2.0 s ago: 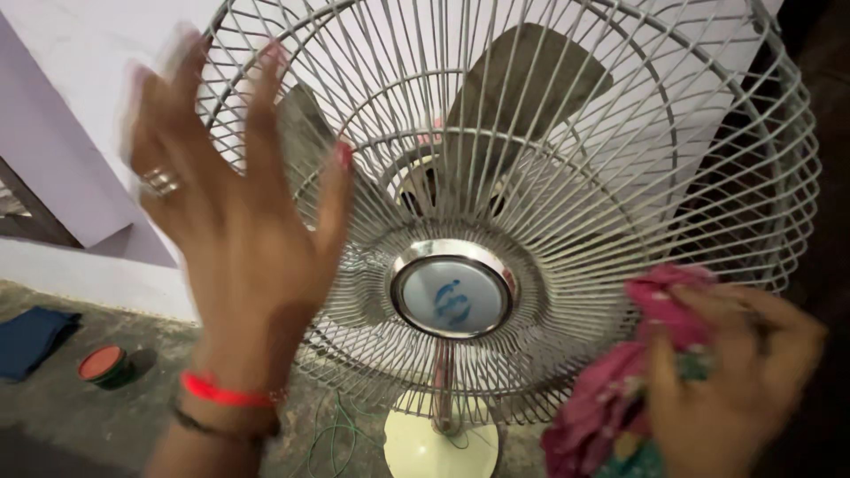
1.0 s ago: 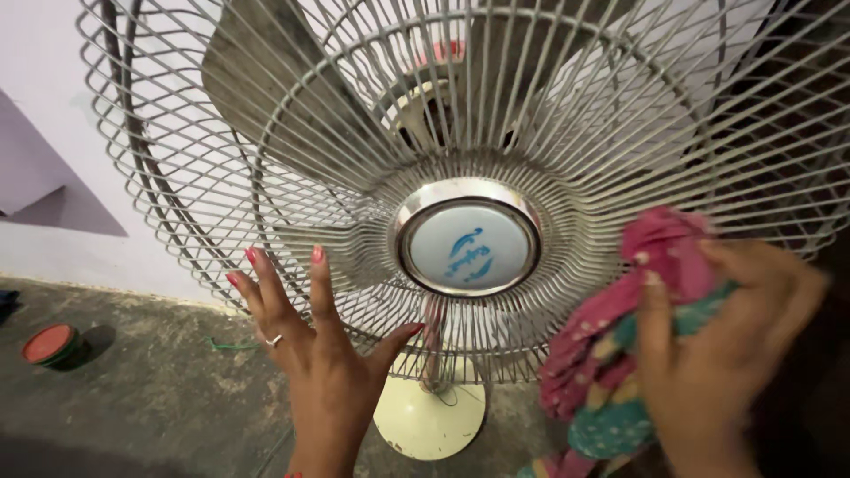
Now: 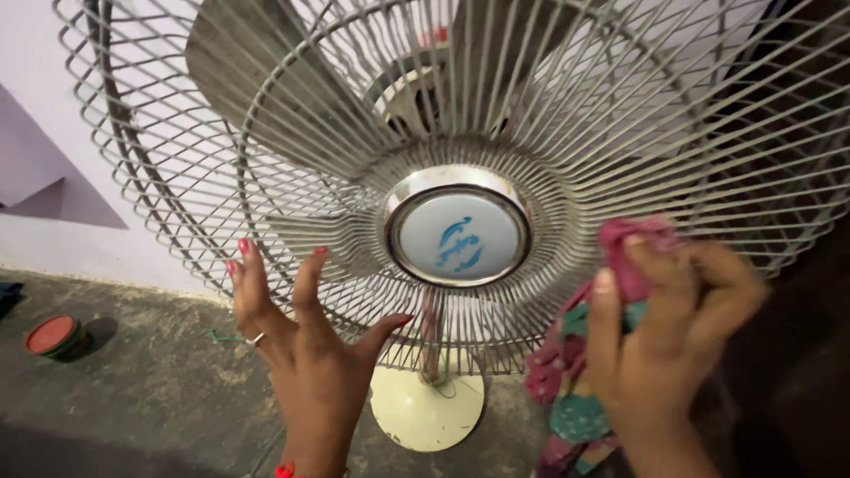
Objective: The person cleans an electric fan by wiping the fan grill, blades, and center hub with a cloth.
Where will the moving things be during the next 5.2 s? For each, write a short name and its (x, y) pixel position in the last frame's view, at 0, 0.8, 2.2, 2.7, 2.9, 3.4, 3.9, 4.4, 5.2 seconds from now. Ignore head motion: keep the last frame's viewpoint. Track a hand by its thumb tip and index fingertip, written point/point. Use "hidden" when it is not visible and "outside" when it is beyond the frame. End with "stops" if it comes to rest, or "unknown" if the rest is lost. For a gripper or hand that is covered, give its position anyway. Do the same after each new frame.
pink and teal patterned cloth: (584, 339) (614, 358) (582, 374) (602, 400) (609, 418) (553, 369) (540, 356) (444, 267) (433, 335)
left hand: (406, 321)/(317, 252) (407, 324)/(316, 254) (391, 325)/(315, 254) (377, 325)/(314, 257) (364, 273)/(295, 244) outside outside outside outside
right hand: (609, 280)/(646, 243) (661, 301)/(675, 286) (584, 336)/(544, 258) (584, 319)/(572, 285) (596, 334)/(533, 268) (578, 242)/(504, 171) (592, 278)/(546, 192) (447, 116)/(383, 7) (445, 236)/(419, 190)

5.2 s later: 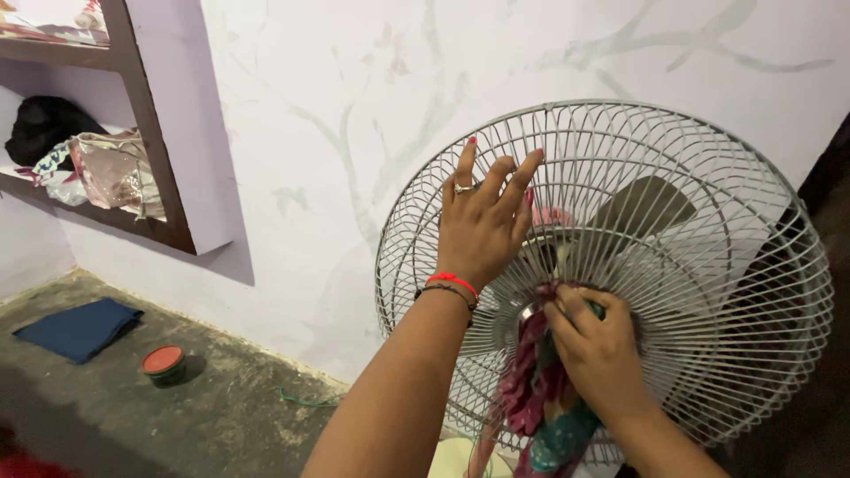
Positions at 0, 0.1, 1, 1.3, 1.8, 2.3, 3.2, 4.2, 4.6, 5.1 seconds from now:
pink and teal patterned cloth: (545, 385) (543, 386) (557, 371) (544, 363) (531, 371) (534, 383) (511, 378) (542, 368) (543, 376) (543, 397)
left hand: (523, 198)/(537, 152) (523, 195)/(539, 151) (501, 217)/(492, 137) (480, 201)/(465, 168) (472, 213)/(472, 179) (470, 216)/(471, 179) stops
right hand: (556, 330)/(548, 303) (555, 328)/(552, 303) (544, 269)/(537, 228) (540, 281)/(537, 234) (536, 287)/(538, 235) (548, 317)/(550, 265) (529, 319)/(514, 271) (550, 283)/(567, 227) (557, 301)/(569, 243) (554, 328)/(569, 272)

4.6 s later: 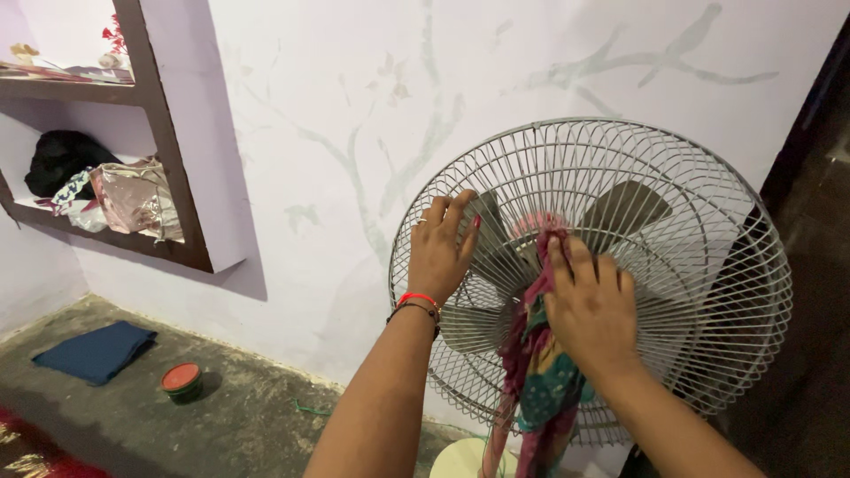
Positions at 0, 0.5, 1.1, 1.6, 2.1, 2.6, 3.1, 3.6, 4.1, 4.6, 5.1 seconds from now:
pink and teal patterned cloth: (542, 361) (543, 381) (521, 356) (515, 358) (514, 356) (533, 372) (519, 363) (550, 281) (533, 322) (527, 406) (564, 268)
right hand: (550, 294)/(558, 242) (550, 319)/(560, 268) (543, 287)/(555, 241) (533, 297)/(552, 251) (530, 293)/(551, 239) (533, 307)/(543, 251) (531, 310)/(545, 247) (579, 174)/(582, 129) (515, 285)/(571, 232) (535, 429)/(536, 382) (581, 170)/(569, 122)

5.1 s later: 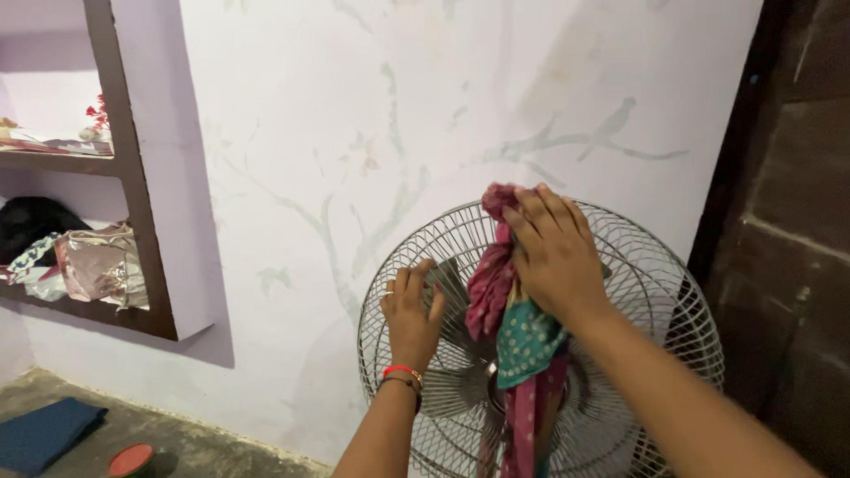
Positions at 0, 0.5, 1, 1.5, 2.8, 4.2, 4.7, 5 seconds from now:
pink and teal patterned cloth: (521, 325) (497, 272) (495, 288) (498, 316) (508, 372) (558, 414) (549, 393) (540, 378)
left hand: (440, 291)/(433, 265) (442, 296)/(433, 264) (439, 291)/(435, 262) (438, 293)/(434, 261) (439, 291)/(435, 261) (431, 286)/(427, 265) (480, 305)/(477, 302) (487, 352)/(483, 335)
right hand: (528, 240)/(515, 203) (510, 177)/(526, 178) (516, 180)/(531, 176) (512, 240)/(528, 200) (505, 340)/(520, 298) (562, 363)/(577, 328) (571, 330)/(586, 309) (572, 329)/(586, 320)

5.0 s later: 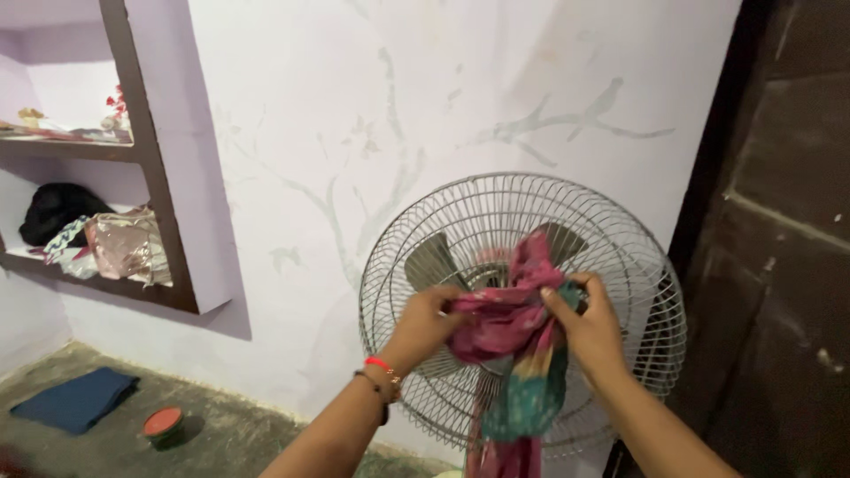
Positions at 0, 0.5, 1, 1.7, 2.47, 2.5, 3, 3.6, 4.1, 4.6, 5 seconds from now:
pink and teal patterned cloth: (518, 339) (446, 370) (463, 356) (485, 357) (481, 362) (481, 362) (482, 362) (483, 356) (485, 357) (494, 352) (503, 353)
left hand: (471, 315)/(468, 301) (446, 254)/(457, 271) (478, 271)/(472, 261) (493, 281)/(484, 272) (499, 276)/(486, 254) (498, 276)/(486, 254) (497, 275)/(485, 255) (499, 270)/(485, 256) (495, 260)/(484, 253) (495, 264)/(485, 250) (504, 267)/(495, 267)
right hand: (548, 295)/(562, 287) (579, 214)/(591, 207) (562, 183)/(567, 184) (568, 190)/(575, 191) (566, 189)/(574, 190) (566, 189)/(574, 190) (566, 188)/(574, 190) (566, 188)/(575, 192) (568, 186)/(576, 190) (571, 186)/(579, 190) (574, 189)/(583, 190)

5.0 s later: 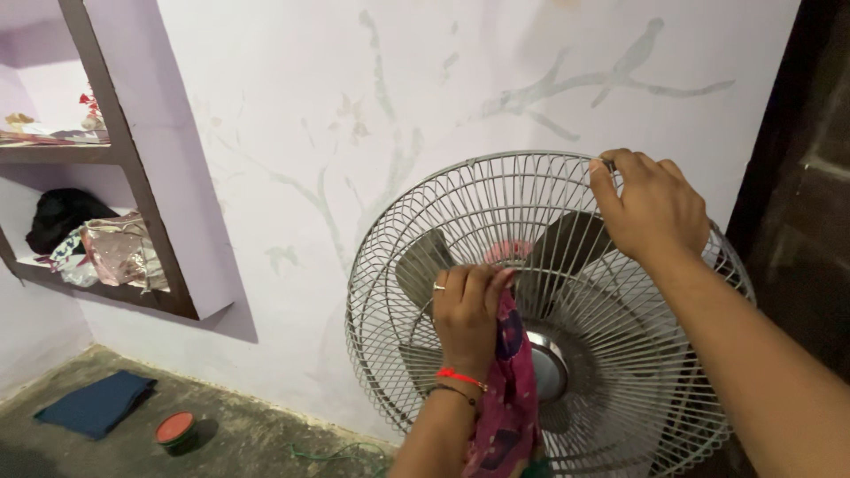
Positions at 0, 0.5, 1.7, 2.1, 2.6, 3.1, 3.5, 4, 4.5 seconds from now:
pink and teal patterned cloth: (507, 385) (509, 393) (507, 397) (511, 405) (511, 415) (508, 406) (514, 417) (514, 431) (512, 426)
left hand: (508, 273)/(495, 274) (506, 296)/(505, 276) (509, 286)/(509, 267) (511, 304)/(515, 284) (513, 320)/(517, 301) (506, 295)/(510, 276) (512, 335)/(520, 310) (513, 350)/(522, 333) (501, 341)/(503, 325)

